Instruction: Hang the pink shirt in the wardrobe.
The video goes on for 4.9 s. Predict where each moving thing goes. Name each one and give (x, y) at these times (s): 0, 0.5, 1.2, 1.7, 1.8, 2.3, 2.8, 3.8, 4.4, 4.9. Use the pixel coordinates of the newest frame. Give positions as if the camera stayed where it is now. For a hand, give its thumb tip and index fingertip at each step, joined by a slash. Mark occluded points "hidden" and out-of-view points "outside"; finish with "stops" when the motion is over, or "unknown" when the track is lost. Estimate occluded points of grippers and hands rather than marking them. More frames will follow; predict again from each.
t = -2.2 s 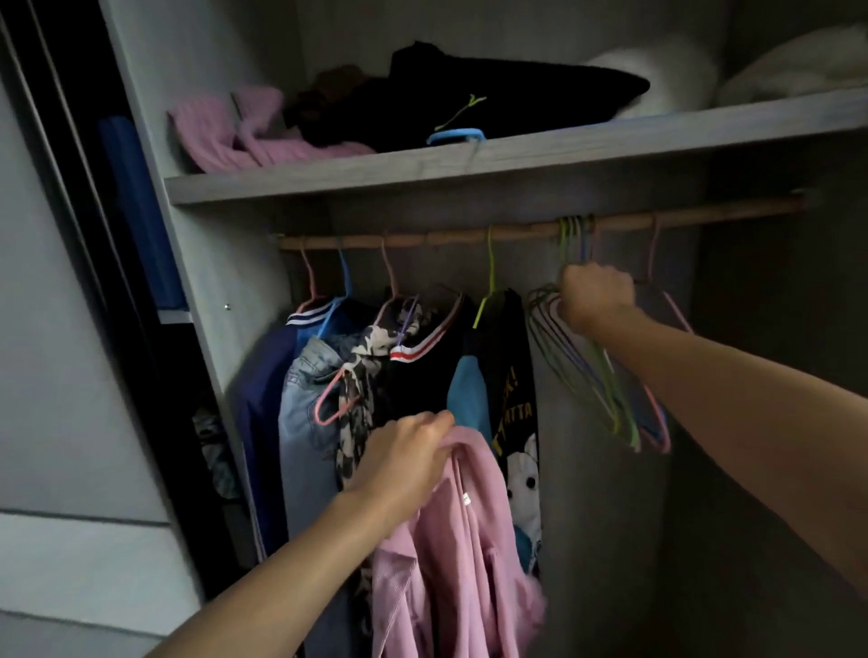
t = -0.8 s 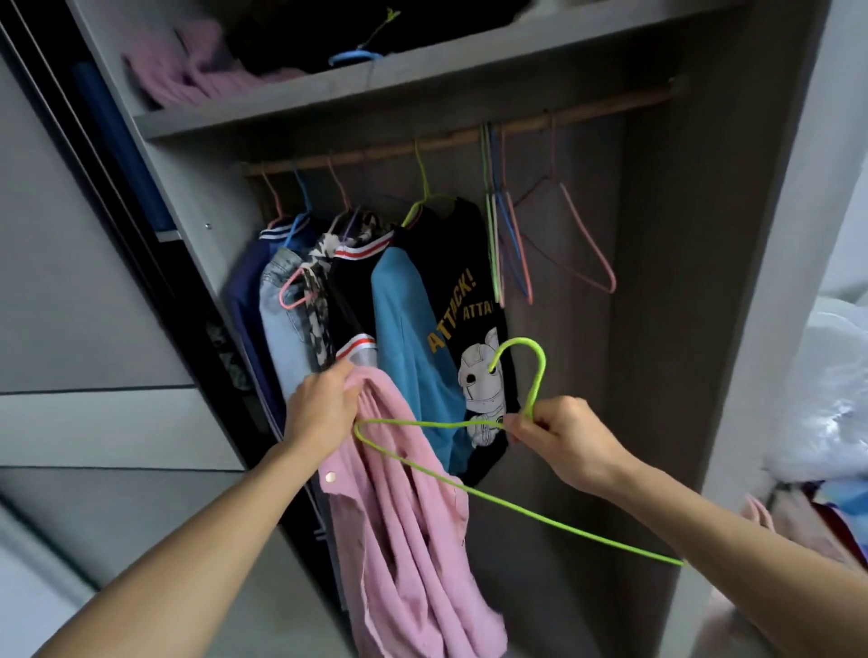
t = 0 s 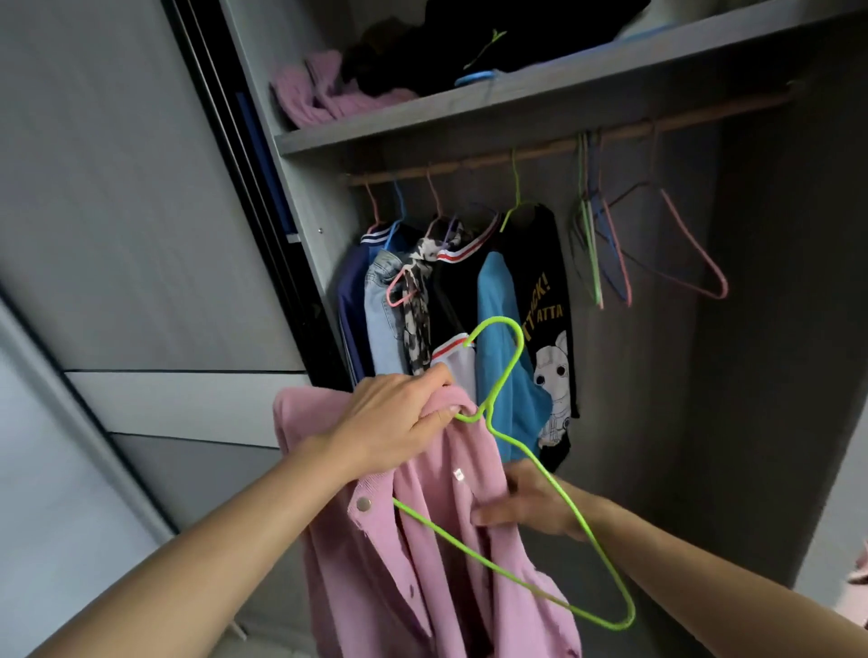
pink button-up shirt: (434, 536) (439, 533) (475, 496) (506, 484) (525, 490) (637, 515) (629, 402) (571, 365) (568, 428) (568, 428)
lime green hanger: (488, 488) (420, 461) (434, 399) (443, 388) (453, 394) (555, 398) (556, 270) (510, 210) (513, 207) hidden
left hand: (458, 406)/(443, 394) (397, 406)/(384, 399) (420, 369)/(390, 384) (381, 358)/(377, 379) (417, 376)/(417, 359) (504, 335)/(507, 329) (495, 258)/(494, 235) (465, 249)/(470, 234) (619, 333)/(616, 333) outside
right hand: (478, 521)/(475, 514) (543, 448)/(540, 446) (501, 356)/(503, 346) (505, 346)/(508, 344) (512, 343)/(513, 327) (602, 364)/(596, 366) (582, 251)/(569, 254) (526, 210)/(537, 208) (710, 291)/(718, 287) unknown

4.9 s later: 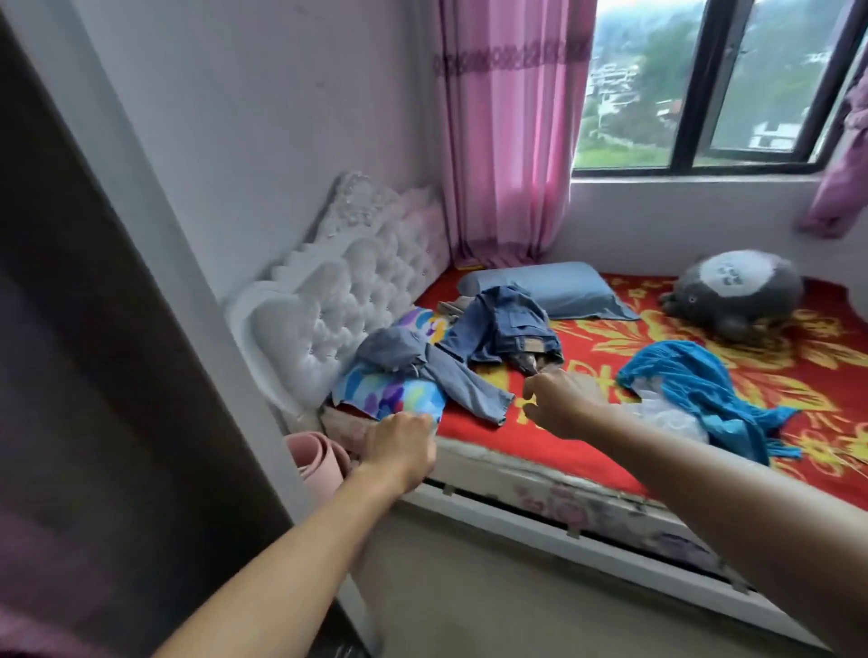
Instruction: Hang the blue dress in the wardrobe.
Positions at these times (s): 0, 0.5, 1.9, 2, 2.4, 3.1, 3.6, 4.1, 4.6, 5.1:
blue dress: (705, 393) (705, 393) (698, 343) (689, 329) (671, 281) (603, 301) (593, 329) (571, 451) outside outside
left hand: (427, 431)/(425, 427) (533, 370)/(528, 374) (622, 361)/(616, 366) (617, 349)/(612, 353) (629, 285)/(606, 272) (526, 203)/(529, 208) (513, 276)/(534, 274) (366, 444)/(366, 427) (498, 622)/outside outside
right hand: (528, 403)/(528, 399) (627, 396)/(630, 398) (674, 348)/(675, 354) (666, 327)/(666, 334) (648, 239)/(639, 246) (606, 278)/(603, 276) (537, 263)/(519, 262) (510, 304)/(498, 317) (334, 472)/(308, 489) (157, 475)/(199, 474)

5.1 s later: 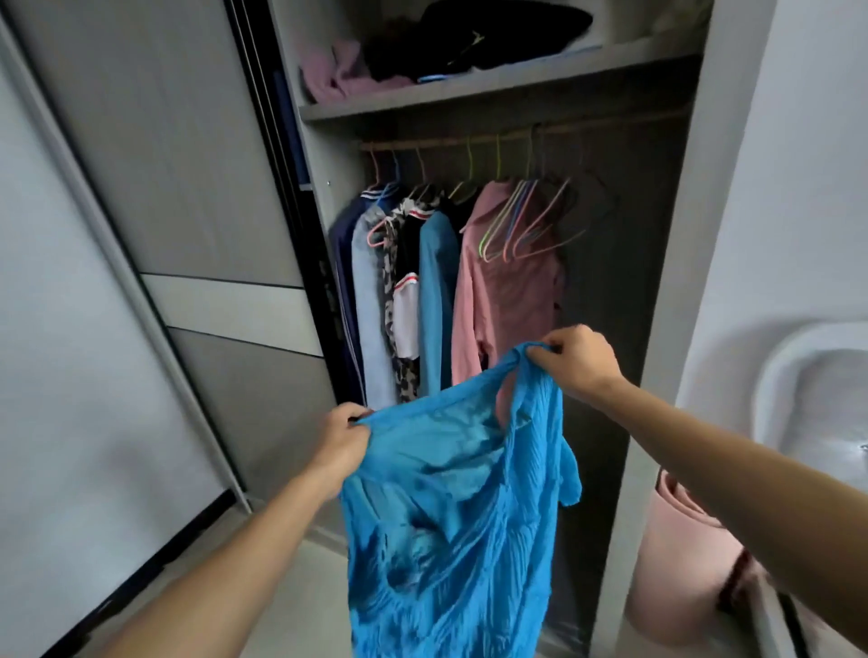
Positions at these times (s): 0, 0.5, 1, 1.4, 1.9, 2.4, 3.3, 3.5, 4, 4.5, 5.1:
blue dress: (454, 516) (453, 431) (424, 362) (421, 299) (447, 265) (475, 264) (422, 295) (406, 328) (388, 352) (395, 350) (408, 365)
pale green hanger: (502, 220) (502, 220) (502, 220) (502, 220) (540, 227) (627, 224) (569, 223) (544, 257) (478, 326) (435, 337) (412, 313)
pale pink hanger: hidden hidden hidden hidden (544, 224) (635, 224) (595, 208) stops
bunch of blue and pink hangers: (538, 221) (538, 221) (538, 221) (538, 221) (548, 220) (629, 219) (595, 203) stops
left hand: (365, 434)/(378, 422) (349, 365)/(358, 358) (383, 292)/(389, 294) (415, 212)/(414, 220) (454, 200)/(453, 209) (479, 204)/(476, 214) (413, 231)/(410, 239) (406, 253)/(403, 261) (403, 274)/(402, 278) (410, 276)/(408, 283) (380, 265)/(374, 271)
right hand: (531, 349)/(542, 367) (523, 292)/(520, 305) (509, 283)/(498, 287) (499, 201)/(506, 208) (534, 178)/(541, 171) (611, 171)/(620, 170) (547, 159)/(562, 163) (529, 197)/(538, 219) (468, 283)/(461, 294) (452, 273)/(430, 301) (475, 354)/(479, 353)

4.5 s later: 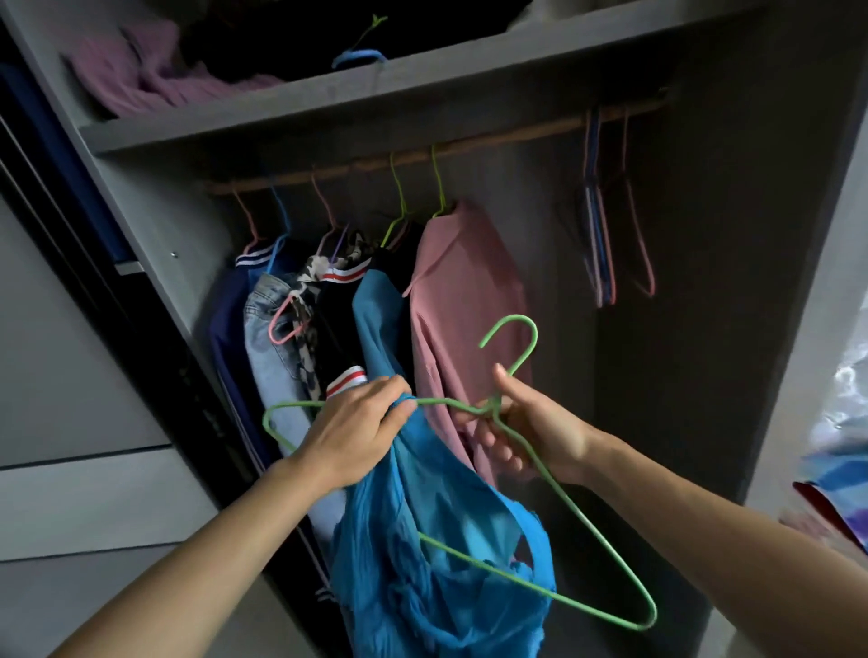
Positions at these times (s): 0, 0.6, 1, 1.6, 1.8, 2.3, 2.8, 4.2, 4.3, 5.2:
pink button-up shirt: (464, 326) (464, 326) (464, 326) (464, 326) (464, 326) (464, 326) (464, 326) (463, 358) (466, 367) (474, 507)
blue dress: (434, 549) (436, 547) (469, 524) (497, 522) (487, 520) (487, 517) (589, 522) (528, 383) (519, 398) (519, 398)
pale green hanger: (475, 482) (413, 446) (400, 451) (392, 441) (394, 435) (455, 420) (560, 402) (495, 251) (494, 270) (494, 270)
left hand: (412, 398)/(402, 406) (345, 390)/(331, 399) (360, 401)/(345, 413) (353, 385)/(340, 391) (350, 390)/(346, 391) (420, 372)/(415, 380) (438, 390)/(437, 390) (442, 287)/(440, 270) (439, 285)/(438, 276) outside
right hand: (485, 373)/(461, 432) (526, 478)/(534, 474) (570, 392)/(564, 387) (555, 407)/(557, 411) (537, 404)/(522, 397) (475, 374)/(504, 396) (582, 343)/(586, 360) (490, 213)/(488, 222) (500, 216)/(502, 223) outside

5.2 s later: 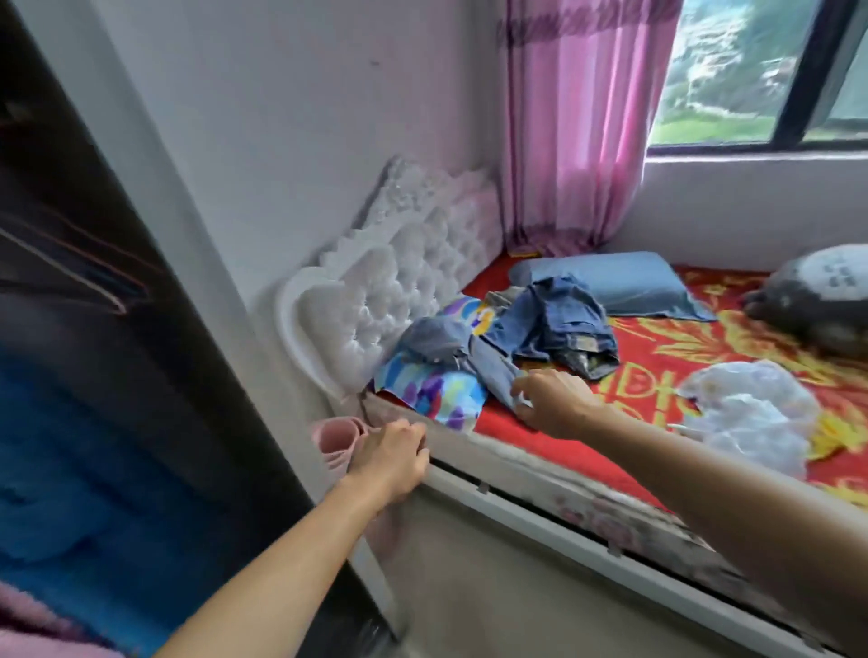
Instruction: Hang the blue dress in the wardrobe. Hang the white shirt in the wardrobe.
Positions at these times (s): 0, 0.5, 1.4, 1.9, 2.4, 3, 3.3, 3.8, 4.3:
white shirt: (749, 414) (749, 414) (749, 414) (752, 400) (709, 339) (684, 337) (657, 369) (673, 397) (513, 621)
left hand: (428, 443)/(424, 437) (633, 413)/(621, 408) (648, 420)/(642, 424) (656, 412)/(649, 417) (680, 349)/(646, 333) (623, 257)/(642, 263) (658, 286)/(617, 276) (531, 445)/(510, 402) outside
right hand: (517, 404)/(510, 397) (738, 426)/(735, 428) (706, 460)/(727, 464) (700, 399)/(700, 402) (686, 293)/(695, 297) (688, 273)/(677, 263) (633, 274)/(630, 276) (546, 309)/(518, 288) (351, 441)/(353, 443)

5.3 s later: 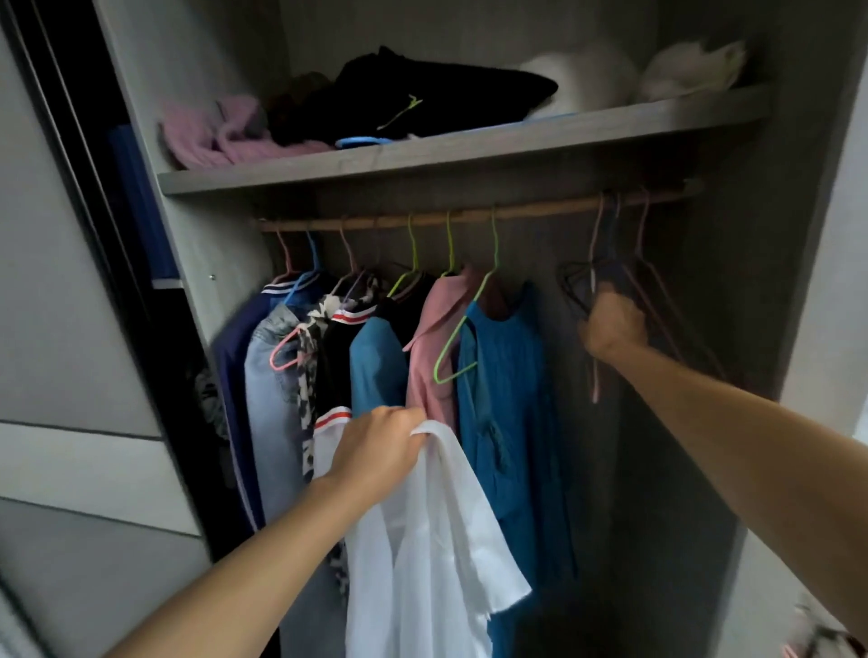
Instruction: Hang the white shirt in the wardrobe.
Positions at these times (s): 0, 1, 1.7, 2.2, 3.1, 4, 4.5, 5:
white shirt: (420, 549) (388, 526) outside outside outside outside outside outside
pale pink hanger: (594, 319) (559, 423) outside outside outside outside (221, 572) (330, 598)
left hand: (421, 423)/(413, 434) (414, 413)/(405, 426) (368, 492)/(355, 515) (335, 562)/(306, 578) (243, 557)/(148, 541) (272, 499)/(194, 525) (255, 454)/(256, 484) (357, 501)/(382, 505)
right hand: (583, 323)/(602, 298) (556, 355)/(562, 381) (539, 609)/(530, 643) (399, 617)/(363, 627) outside (421, 527)/(434, 524) (410, 472)/(415, 464) (472, 519)/(464, 500)

